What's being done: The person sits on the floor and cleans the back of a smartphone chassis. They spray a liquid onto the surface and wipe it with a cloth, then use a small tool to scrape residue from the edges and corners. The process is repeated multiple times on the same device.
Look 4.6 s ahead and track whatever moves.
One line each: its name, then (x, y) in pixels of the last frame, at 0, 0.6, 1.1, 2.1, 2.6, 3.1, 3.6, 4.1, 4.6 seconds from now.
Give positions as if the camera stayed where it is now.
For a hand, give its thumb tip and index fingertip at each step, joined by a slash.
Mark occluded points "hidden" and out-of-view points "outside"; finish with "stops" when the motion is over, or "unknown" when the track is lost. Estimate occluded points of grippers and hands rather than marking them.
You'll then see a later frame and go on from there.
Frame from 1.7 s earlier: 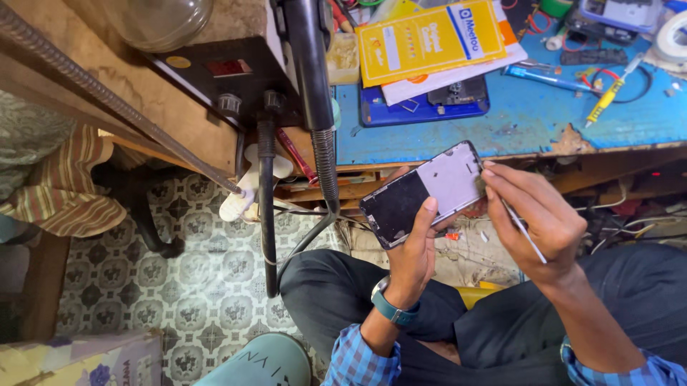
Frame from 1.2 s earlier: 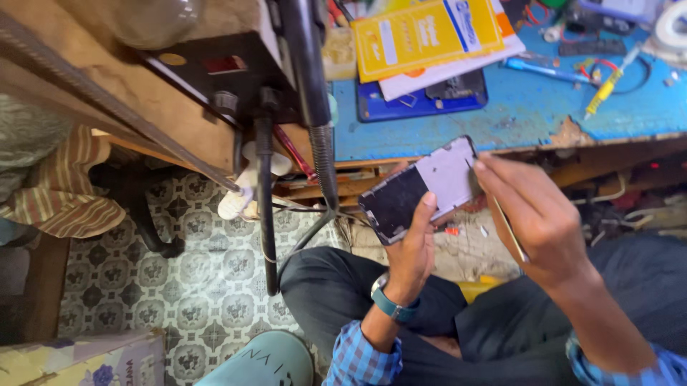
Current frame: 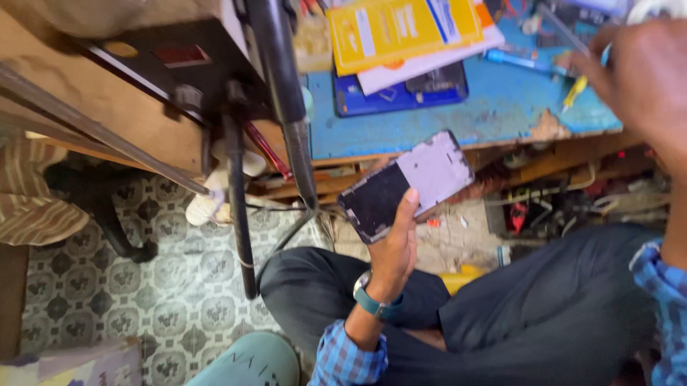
black and silver smartphone chassis: (407, 186) (403, 185) (406, 188) (402, 201) (405, 168) (386, 167) (398, 160) (413, 164) (399, 168)
thin metal scraping tool: (565, 30) (536, 45) stops
red patterned cloth: (464, 195) (459, 204) (457, 207) (415, 274) (527, 169) (471, 156) (524, 198) (431, 232) (436, 229)
left hand: (413, 193)/(381, 159) (408, 195)/(378, 163) (403, 198)/(389, 172) (414, 202)/(400, 172) (412, 163)/(382, 119) (408, 166)/(388, 134) (408, 165)/(389, 128) (408, 163)/(377, 119) (410, 168)/(380, 123)
right hand: (570, 61)/(601, 62) (457, 188)/(464, 193) (464, 186)/(469, 184) (419, 210)/(378, 179) (431, 178)/(388, 149) (388, 175)/(360, 148) (412, 162)/(401, 129) (452, 176)/(430, 133) (420, 169)/(394, 139)

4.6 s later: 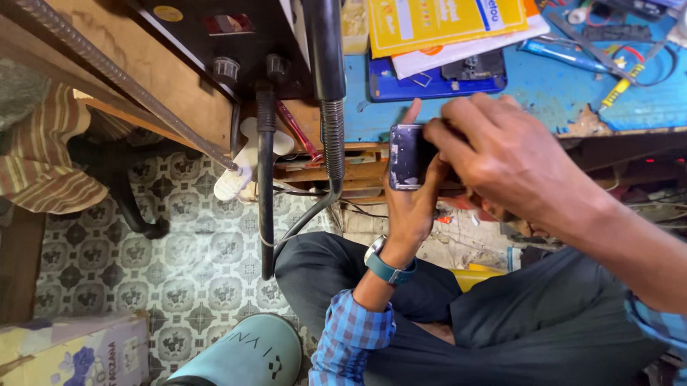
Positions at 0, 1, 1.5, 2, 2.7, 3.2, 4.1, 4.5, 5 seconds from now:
black and silver smartphone chassis: (433, 157) (453, 157) (449, 157) (442, 160) (443, 161) (454, 156) (458, 161) stops
thin metal scraping tool: (586, 45) (586, 45) (586, 45) (586, 45) (586, 45) (586, 45) (586, 45) (586, 45) (604, 52)
red patterned cloth: (494, 206) (526, 206) (605, 189) (594, 195) (497, 192) (570, 230) (521, 256) (497, 193) (497, 193)
left hand: (444, 157)/(416, 111) (449, 154)/(428, 124) (447, 153)/(425, 124) (446, 155)/(426, 125) (443, 155)/(421, 125) (445, 156)/(422, 128) stops
right hand: (457, 158)/(435, 126) (516, 135)/(516, 125) (488, 135)/(489, 117) (467, 153)/(462, 128) (471, 142)/(469, 122) (548, 137)/(548, 128) (525, 226)/(533, 216) (539, 166)/(543, 168) (615, 76)/(623, 47)

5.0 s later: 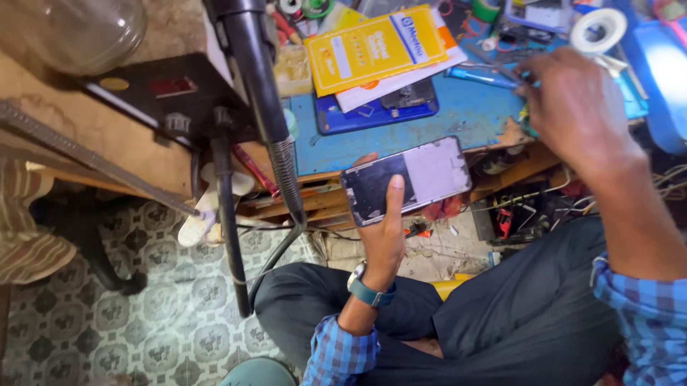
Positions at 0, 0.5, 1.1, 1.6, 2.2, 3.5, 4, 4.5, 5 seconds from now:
thin metal scraping tool: (511, 73) (566, 81) (503, 211) (480, 212) (483, 220) (491, 218) (476, 201) (526, 166) (520, 157)
right hand: (527, 90)/(528, 66) (562, 98)/(570, 90) (477, 177)/(475, 166) (467, 178)/(461, 162) (472, 183)/(466, 171) (473, 179)/(470, 170) (467, 173)/(462, 160) (486, 153)/(474, 142) (475, 153)/(466, 142)

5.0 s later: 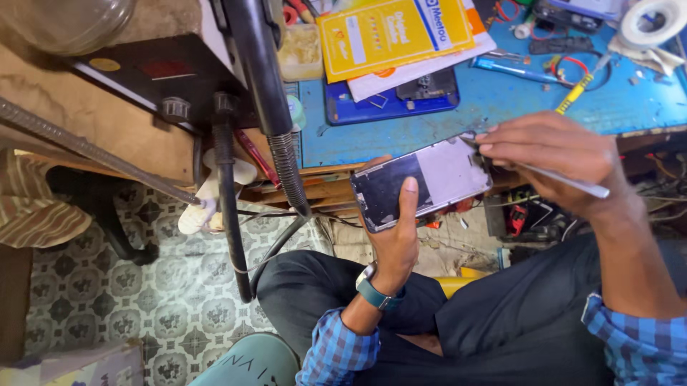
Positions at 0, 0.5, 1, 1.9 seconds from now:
thin metal scraping tool: (550, 174) (503, 217) (464, 236) (475, 228)
right hand: (498, 159)/(489, 146) (484, 179)/(482, 161) (454, 196)/(451, 177) (454, 206)/(446, 180)

